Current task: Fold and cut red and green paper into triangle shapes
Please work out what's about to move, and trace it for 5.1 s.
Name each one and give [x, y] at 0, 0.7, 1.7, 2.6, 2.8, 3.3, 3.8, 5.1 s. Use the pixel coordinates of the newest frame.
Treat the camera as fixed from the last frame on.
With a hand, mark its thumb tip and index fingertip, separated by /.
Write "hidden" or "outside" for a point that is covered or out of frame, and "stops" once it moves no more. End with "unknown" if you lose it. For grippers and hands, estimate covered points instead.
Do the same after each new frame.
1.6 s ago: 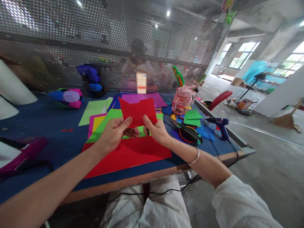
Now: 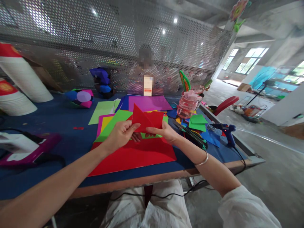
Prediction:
small red paper piece: [148, 121] [150, 122] [152, 120] [152, 120] [154, 119] [149, 123] [145, 120] [142, 116]
left hand: [147, 125]/[136, 133] [148, 126]/[141, 135] [149, 132]/[138, 136] [147, 129]/[135, 133] [145, 124]/[136, 131] [151, 135]/[140, 139] [147, 130]/[134, 137] [142, 127]/[131, 133]
right hand: [144, 130]/[146, 132] [144, 135]/[146, 128] [146, 132]/[149, 126] [147, 131]/[151, 128] [148, 129]/[153, 128] [144, 137]/[150, 135] [146, 133]/[148, 132] [148, 127]/[157, 129]

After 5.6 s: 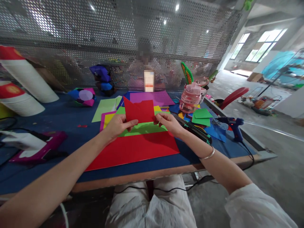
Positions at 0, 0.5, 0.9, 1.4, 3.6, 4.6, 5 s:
small red paper piece: [139, 111] [149, 118] [149, 119] [151, 117] [142, 122] [145, 122] [147, 122]
left hand: [141, 122]/[131, 129] [149, 130]/[140, 133] [147, 129]/[139, 130] [143, 129]/[132, 130] [142, 123]/[133, 121] [133, 121]/[139, 125] [132, 121]/[140, 126]
right hand: [153, 116]/[156, 124] [145, 128]/[147, 126] [145, 128]/[147, 125] [147, 127]/[151, 128] [151, 122]/[153, 126] [151, 117]/[150, 119] [146, 124]/[147, 120]

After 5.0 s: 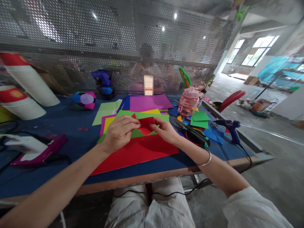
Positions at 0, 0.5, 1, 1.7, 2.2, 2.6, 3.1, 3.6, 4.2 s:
small red paper piece: [146, 125] [151, 120] [143, 133] [146, 147] [145, 146] [141, 143] [139, 140] [141, 141] [144, 149]
left hand: [132, 124]/[140, 129] [141, 135]/[147, 137] [140, 117]/[139, 130] [150, 137]/[144, 141] [147, 132]/[143, 139] unknown
right hand: [146, 126]/[147, 123] [155, 115]/[156, 122] [153, 126]/[147, 128] [146, 134]/[148, 139] [148, 133]/[148, 136] [150, 132]/[150, 134] [153, 129]/[152, 130] [148, 122]/[153, 132] [143, 132]/[153, 138]

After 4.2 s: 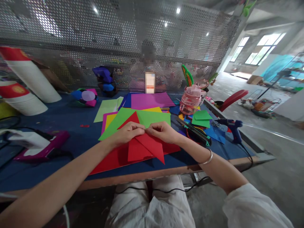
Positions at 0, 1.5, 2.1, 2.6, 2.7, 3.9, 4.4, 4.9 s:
small red paper piece: [145, 146] [144, 145] [133, 132] [140, 140] [139, 138] [146, 134] [140, 146] [145, 150]
black and green utility knife: [196, 132] [196, 132] [196, 132] [196, 132] [196, 132] [196, 132] [192, 129] [201, 154]
left hand: [147, 132]/[140, 138] [151, 131]/[143, 134] [138, 120]/[131, 124] [145, 128]/[135, 130] [144, 127]/[132, 129] [143, 125]/[139, 126] [147, 134]/[144, 132] [163, 138]/[161, 142]
right hand: [144, 130]/[154, 136] [148, 132]/[150, 136] [154, 125]/[158, 127] [147, 128]/[156, 133] [147, 128]/[156, 133] [155, 122]/[161, 130] [190, 131]/[191, 129] [203, 162]/[202, 156]

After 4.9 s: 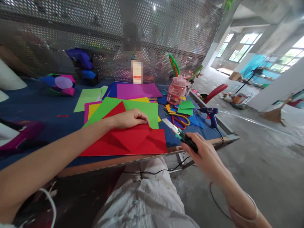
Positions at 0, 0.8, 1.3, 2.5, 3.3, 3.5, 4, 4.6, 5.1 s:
small red paper piece: [131, 137] [148, 139] [148, 138] [152, 139] [149, 144] [149, 143] [150, 126] [151, 143] [154, 136]
black and green utility knife: [181, 136] [182, 161] [185, 159] [184, 156] [180, 153] [180, 153] [190, 150] [186, 152] [186, 150]
left hand: [149, 125]/[147, 129] [150, 147]/[151, 133] [150, 150]/[151, 131] [158, 146]/[158, 138] [152, 145]/[161, 141] [152, 145]/[159, 135] [146, 130]/[149, 133] [146, 135]/[146, 122] [159, 132]/[158, 129]
right hand: [182, 142]/[182, 138] [184, 168]/[183, 166] [187, 167]/[185, 164] [185, 164]/[184, 160] [183, 160]/[176, 148] [183, 160]/[177, 148] [191, 157]/[186, 146] [188, 159]/[183, 148] [187, 157]/[181, 147]

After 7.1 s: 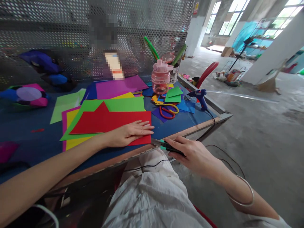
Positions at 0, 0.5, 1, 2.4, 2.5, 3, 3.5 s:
small red paper piece: [140, 137] [141, 138] [140, 139] [129, 147] stops
black and green utility knife: [167, 146] [166, 148] [167, 150] [156, 152] [156, 153] [155, 156] [152, 156]
left hand: [142, 134]/[154, 134] [143, 138]/[155, 134] [143, 137]/[155, 134] [135, 140]/[146, 132] stops
right hand: [170, 153]/[163, 141] [170, 153]/[161, 140] [170, 155]/[162, 142] [160, 158]/[153, 144] [160, 159]/[152, 146] [158, 161]/[150, 147] [155, 164]/[146, 149]

